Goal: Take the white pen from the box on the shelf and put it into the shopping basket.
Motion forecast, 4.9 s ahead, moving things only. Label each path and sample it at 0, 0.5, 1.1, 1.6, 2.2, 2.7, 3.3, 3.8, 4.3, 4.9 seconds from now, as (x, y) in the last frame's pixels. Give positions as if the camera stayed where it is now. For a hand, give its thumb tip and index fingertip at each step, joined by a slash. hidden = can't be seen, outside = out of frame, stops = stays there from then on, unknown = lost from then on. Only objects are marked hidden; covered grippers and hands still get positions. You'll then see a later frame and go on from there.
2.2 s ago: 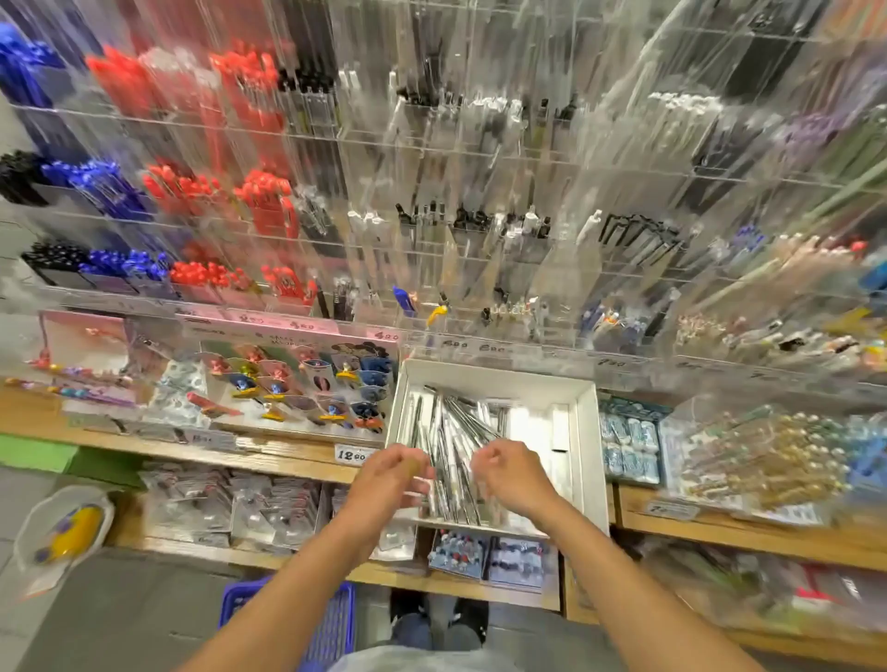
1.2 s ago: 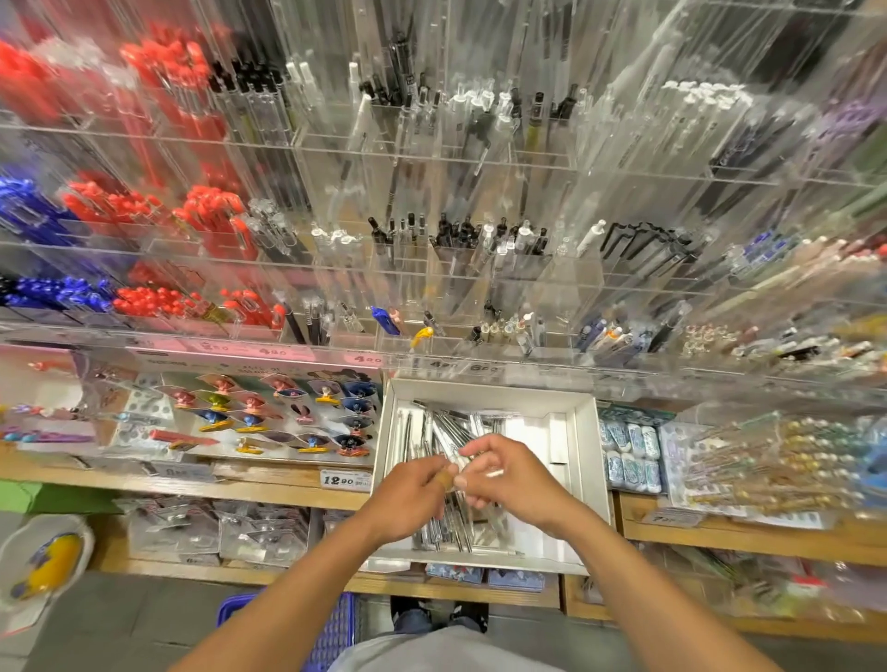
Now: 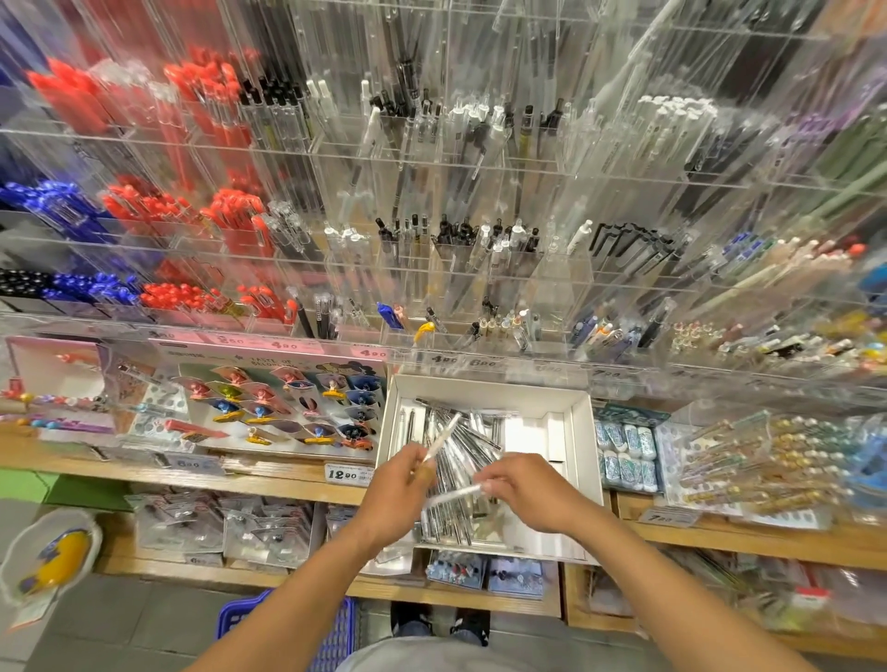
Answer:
bunch of white pens: (435, 446) (427, 457) (404, 450) (424, 471) (396, 464) (406, 466) (355, 472) (366, 467) (363, 473) (374, 476)
left hand: (434, 459)/(436, 474) (426, 465)/(429, 483) (423, 445)/(420, 444) (437, 471)/(442, 478) (414, 463)/(419, 469) (433, 467)/(431, 466) (385, 461)/(383, 480) (406, 450)/(400, 459) (391, 467)/(392, 469) (400, 467)/(401, 476)
right hand: (482, 484)/(474, 485) (476, 477)/(479, 470) (503, 451)/(496, 450) (457, 441)/(456, 432) (503, 472)/(492, 463) (436, 404)/(436, 418) (426, 504)/(438, 502) (411, 484)/(418, 472) (437, 432)/(444, 452) (424, 437)/(441, 452)

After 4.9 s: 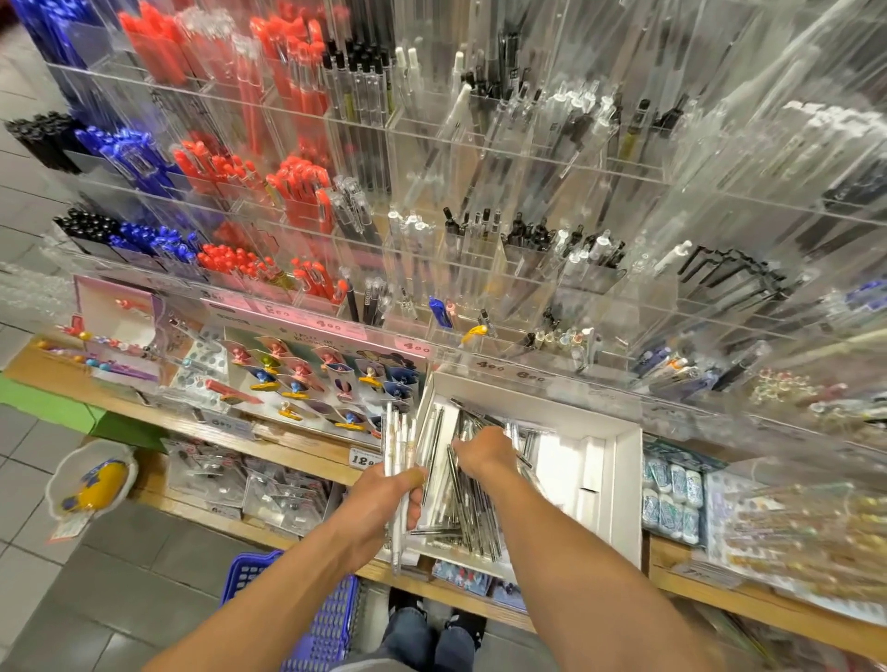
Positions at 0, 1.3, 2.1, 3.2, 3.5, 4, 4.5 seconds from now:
bunch of white pens: (399, 474) (429, 486) (416, 492) (443, 482) (437, 492) (424, 500) (426, 495)
left hand: (427, 470)/(426, 479) (470, 474)/(464, 487) (448, 479)/(453, 481) (491, 507)/(475, 482) (479, 509)/(462, 486) (452, 507)/(456, 504) (465, 489)/(463, 493)
right hand: (453, 439)/(469, 458) (445, 542)/(451, 537) (514, 512)/(517, 521) (504, 435)/(504, 446) (502, 436)/(502, 437) (540, 537)/(540, 541) (524, 512)/(517, 502)

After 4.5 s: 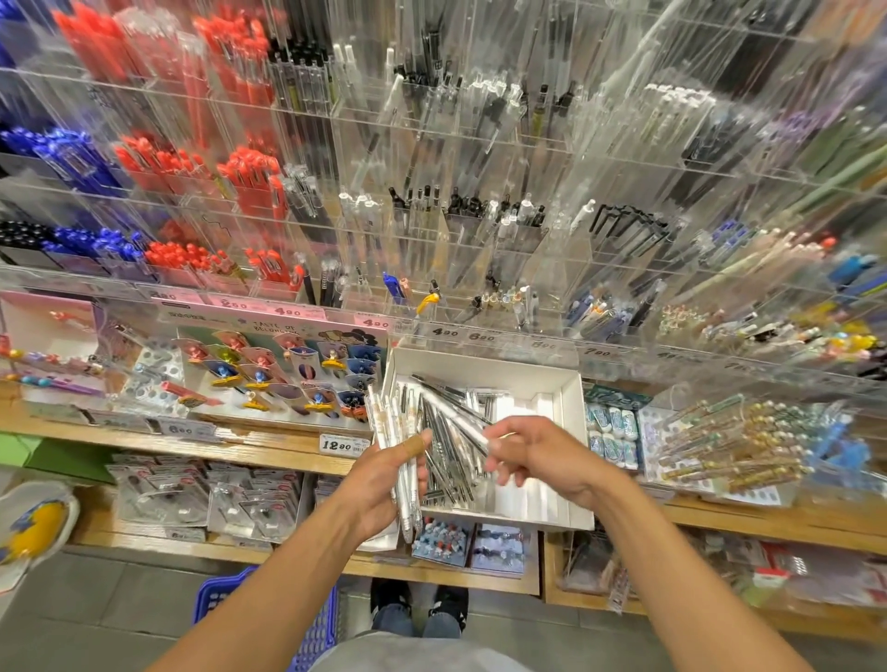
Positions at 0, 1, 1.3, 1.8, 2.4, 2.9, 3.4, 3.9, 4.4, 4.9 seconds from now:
bunch of white pens: (401, 450) (393, 451) (405, 444) (384, 454) (395, 447) (389, 464) (380, 463) (413, 460) (399, 469) (389, 476)
left hand: (436, 436)/(434, 447) (424, 449)/(426, 449) (439, 437)/(441, 447) (411, 451)/(415, 449) (437, 447)/(421, 436) (426, 460)/(416, 445) (413, 463)/(406, 452) (451, 459)/(446, 442) (439, 483)/(410, 462) (427, 488)/(401, 468)
right hand: (490, 448)/(482, 443) (507, 479)/(510, 489) (406, 482)/(417, 476) (496, 444)/(503, 447) (478, 396)/(482, 403) (465, 433)/(460, 441) (479, 435)/(479, 434) (438, 391)/(436, 402) (496, 464)/(492, 470) (477, 470)/(491, 483)

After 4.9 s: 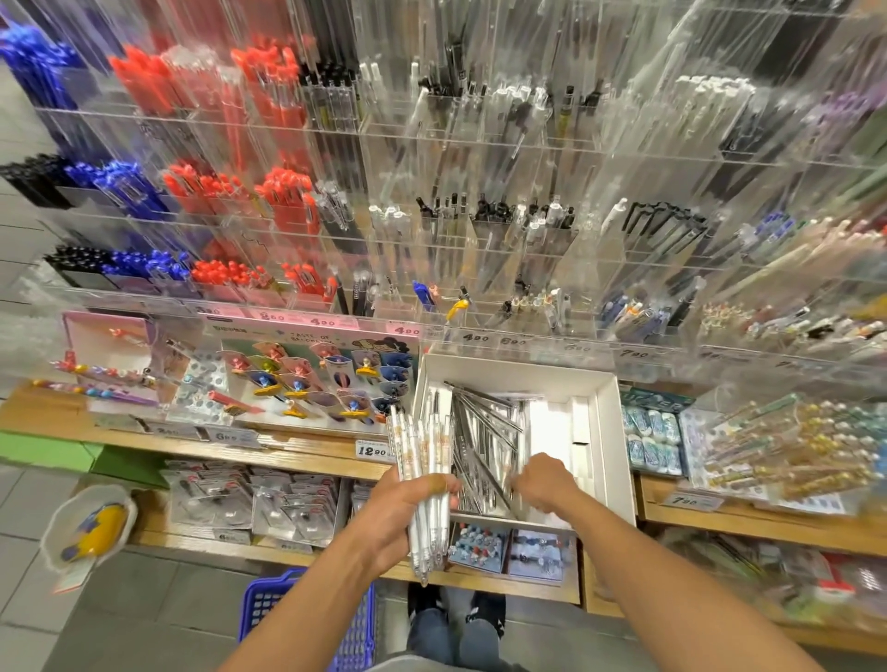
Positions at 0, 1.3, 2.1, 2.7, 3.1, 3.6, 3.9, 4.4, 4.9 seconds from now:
bunch of white pens: (424, 482) outside outside outside outside outside outside outside outside
white pen: (524, 450) (356, 592) outside outside outside outside outside outside hidden
left hand: (462, 494)/(435, 473) outside outside outside outside outside outside outside outside
right hand: (512, 476)/(526, 489) (333, 568)/(327, 577) outside outside outside outside outside outside outside

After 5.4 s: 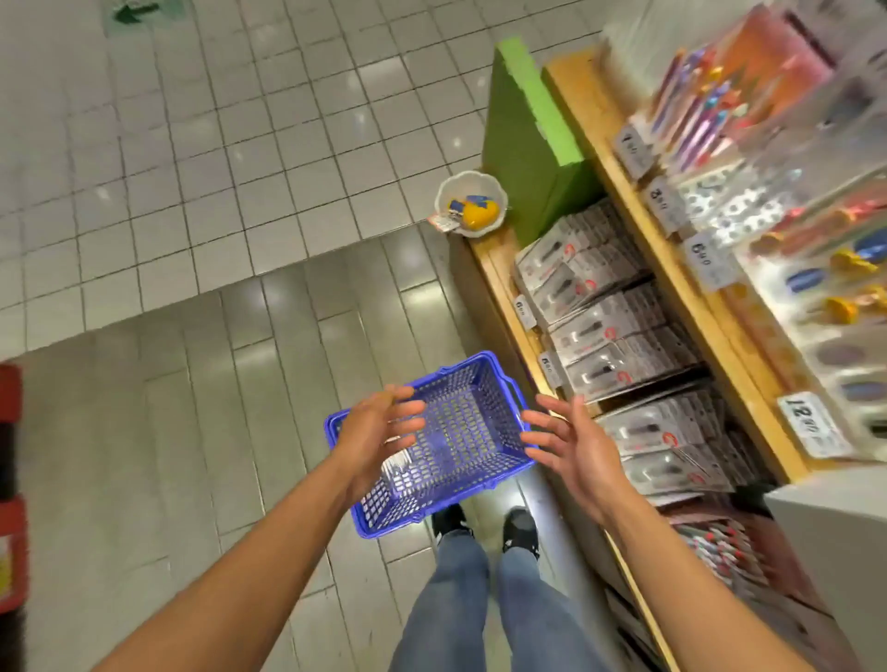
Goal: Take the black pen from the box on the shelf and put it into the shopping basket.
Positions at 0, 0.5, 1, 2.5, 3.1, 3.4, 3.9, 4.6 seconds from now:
left hand: (396, 391)/(417, 396) (849, 441)/(869, 468) outside outside outside outside outside outside
right hand: (574, 396)/(534, 404) outside outside outside outside outside outside outside

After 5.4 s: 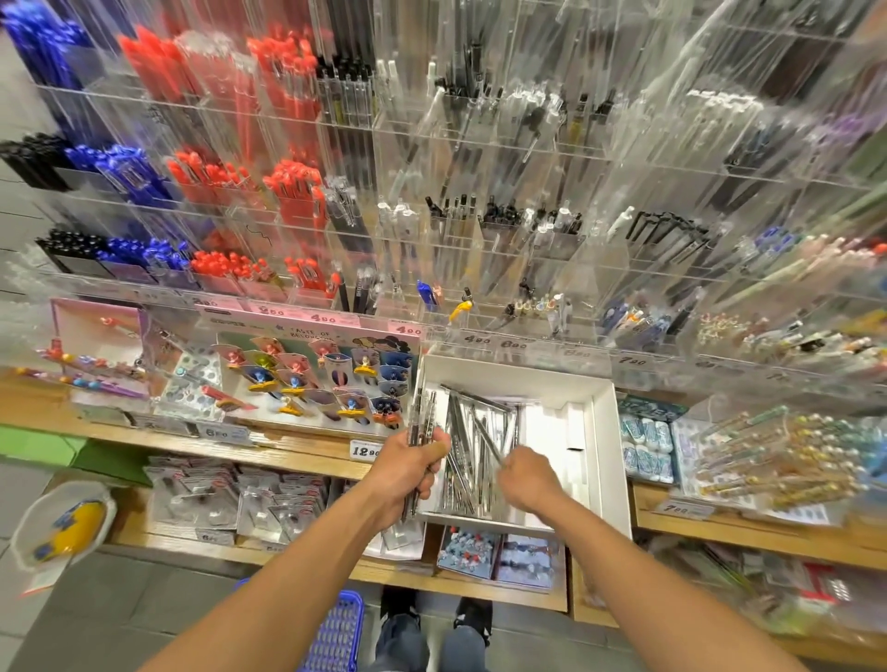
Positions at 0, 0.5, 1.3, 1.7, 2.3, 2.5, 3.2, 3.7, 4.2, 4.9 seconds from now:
bunch of black pens: (419, 443) (449, 433) (413, 457) (417, 447) (432, 431) (419, 438) (412, 438) (418, 434) (402, 453) (414, 422)
left hand: (447, 445)/(445, 443) (481, 458)/(471, 443) (448, 446)/(435, 442) (451, 440)/(439, 438) (475, 436)/(458, 435) (457, 430)/(442, 433) (452, 432)/(437, 427) (458, 442)/(445, 437) (435, 443)/(434, 445) (455, 424)/(443, 418)
right hand: (503, 470)/(504, 482) (480, 415)/(481, 422) (484, 490)/(482, 487) (512, 449)/(508, 461) (473, 384)/(468, 395) (472, 439)/(480, 445) (501, 417)/(503, 422) (446, 397)/(449, 408) (469, 497)/(473, 499) (480, 400)/(485, 416)

